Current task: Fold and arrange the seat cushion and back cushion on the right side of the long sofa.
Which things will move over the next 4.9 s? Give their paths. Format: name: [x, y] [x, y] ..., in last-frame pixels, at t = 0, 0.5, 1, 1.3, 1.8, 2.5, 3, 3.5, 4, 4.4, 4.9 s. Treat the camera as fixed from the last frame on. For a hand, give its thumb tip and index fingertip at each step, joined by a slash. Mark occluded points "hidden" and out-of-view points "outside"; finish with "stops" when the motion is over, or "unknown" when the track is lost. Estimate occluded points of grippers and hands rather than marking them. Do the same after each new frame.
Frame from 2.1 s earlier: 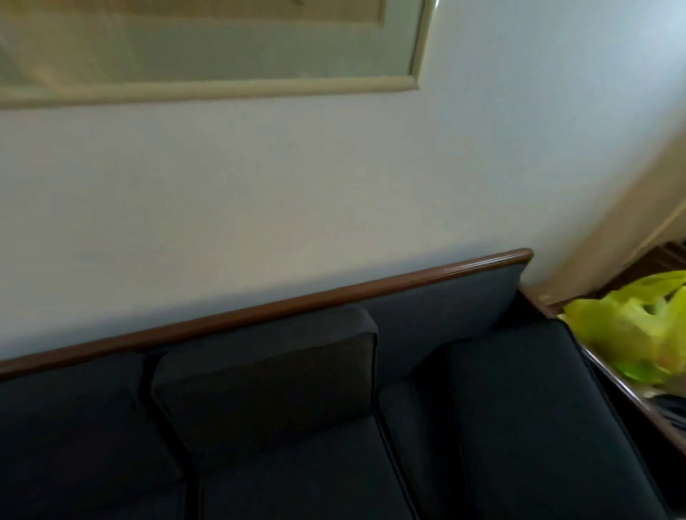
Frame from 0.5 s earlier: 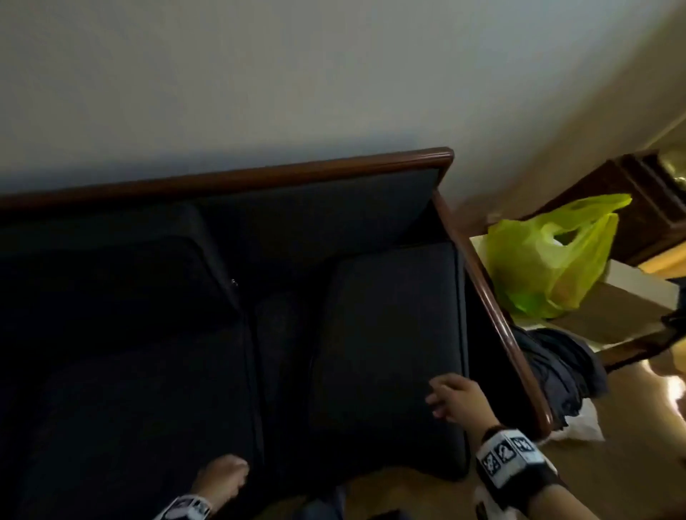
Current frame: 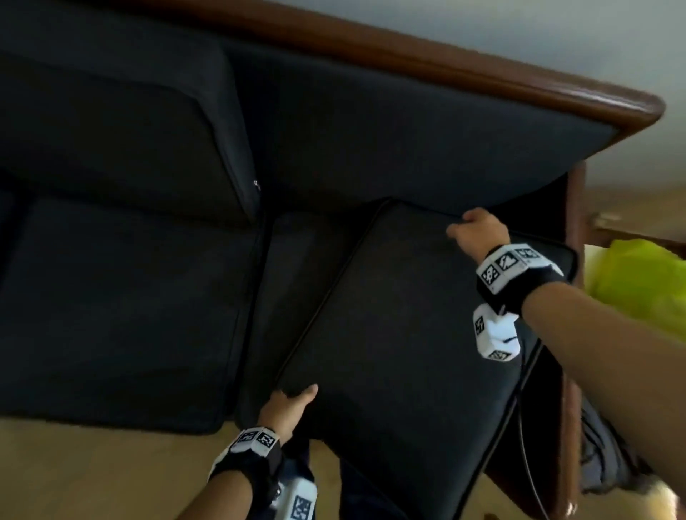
dark grey back cushion: [413, 348] [424, 345] [407, 346] [382, 331] [387, 331] [367, 389] [376, 410] [304, 482] [487, 400] [507, 436] [685, 508]
left hand: [320, 383]/[289, 395] [335, 390]/[299, 394] [302, 383]/[271, 378] [202, 330]/[194, 318] [243, 298]/[184, 278] [179, 341]/[179, 331] [187, 343]/[196, 316] [178, 417]/[121, 162] [505, 394]/[484, 309] [367, 447]/[314, 220] [464, 465]/[496, 288]
right hand: [448, 229]/[463, 220] [433, 232]/[459, 214] [450, 233]/[486, 223] [557, 239]/[537, 258] [568, 331]/[533, 333] [232, 426]/[231, 333] [279, 418]/[279, 325] [498, 464]/[623, 293] [499, 394]/[550, 254] [514, 441]/[560, 308] [574, 511]/[636, 326]

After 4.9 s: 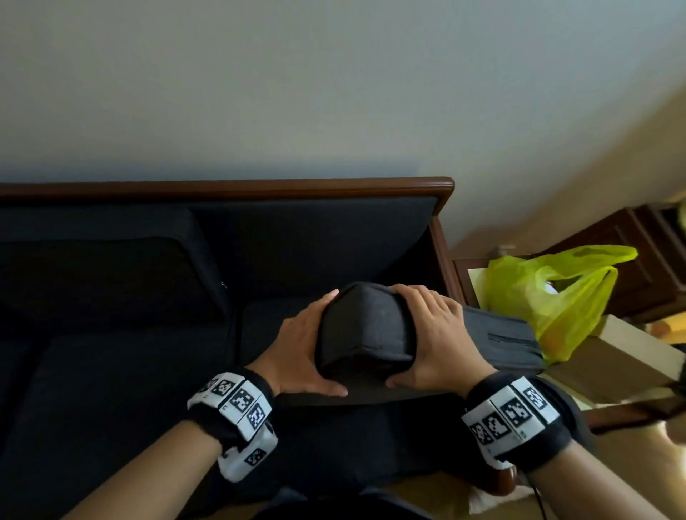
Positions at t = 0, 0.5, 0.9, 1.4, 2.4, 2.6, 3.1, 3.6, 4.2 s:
dark grey back cushion: [391, 343] [363, 343] [289, 382] [309, 424] [346, 293] [352, 268] [345, 250] stops
left hand: [347, 391]/[336, 290] [354, 376]/[344, 297] [367, 406]/[364, 342] [164, 399]/[148, 415] [241, 281]/[242, 294] [258, 252]/[243, 260] [291, 271]/[277, 251] unknown
right hand: [383, 380]/[385, 287] [416, 381]/[432, 279] [393, 336]/[421, 325] [434, 372]/[440, 389] [448, 266]/[451, 277] [435, 254]/[450, 257] [418, 260]/[429, 253] unknown

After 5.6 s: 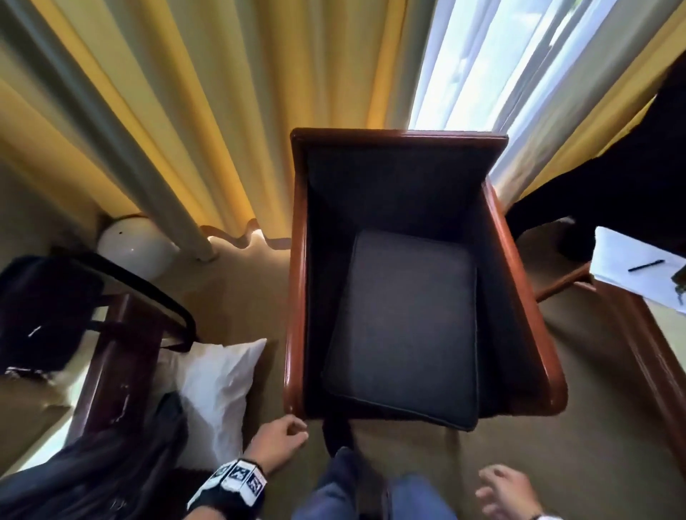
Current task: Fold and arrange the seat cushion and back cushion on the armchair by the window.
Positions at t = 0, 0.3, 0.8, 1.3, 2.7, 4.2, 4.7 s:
dark grey back cushion: [405, 325] [405, 325] [408, 303] [409, 305] [426, 282] [426, 236] [486, 242]

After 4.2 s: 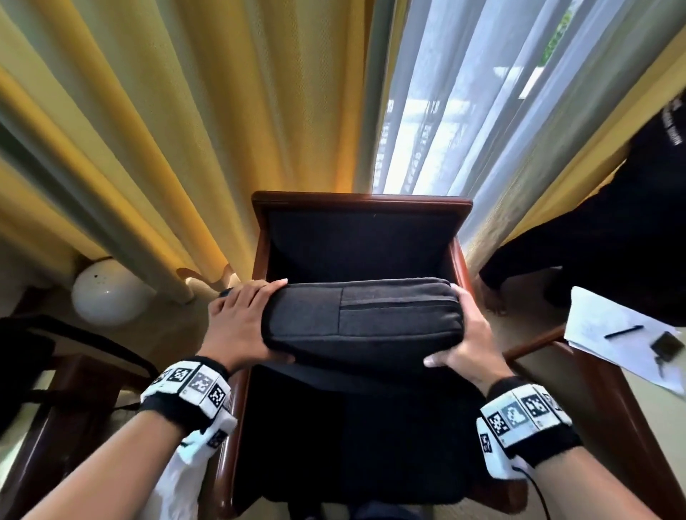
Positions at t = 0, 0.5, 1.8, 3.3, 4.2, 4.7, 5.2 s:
dark grey back cushion: [359, 332] [421, 342] [366, 340] [379, 267] [365, 251] [370, 256] [385, 265]
left hand: [295, 363]/[284, 280] [363, 376]/[351, 299] [347, 374]/[346, 306] [326, 269]/[331, 241] [325, 255]/[325, 210] [313, 255]/[295, 218] unknown
right hand: [422, 365]/[440, 287] [389, 373]/[388, 299] [440, 366]/[450, 290] [480, 283]/[481, 256] [444, 246]/[454, 217] [443, 253]/[462, 222] unknown

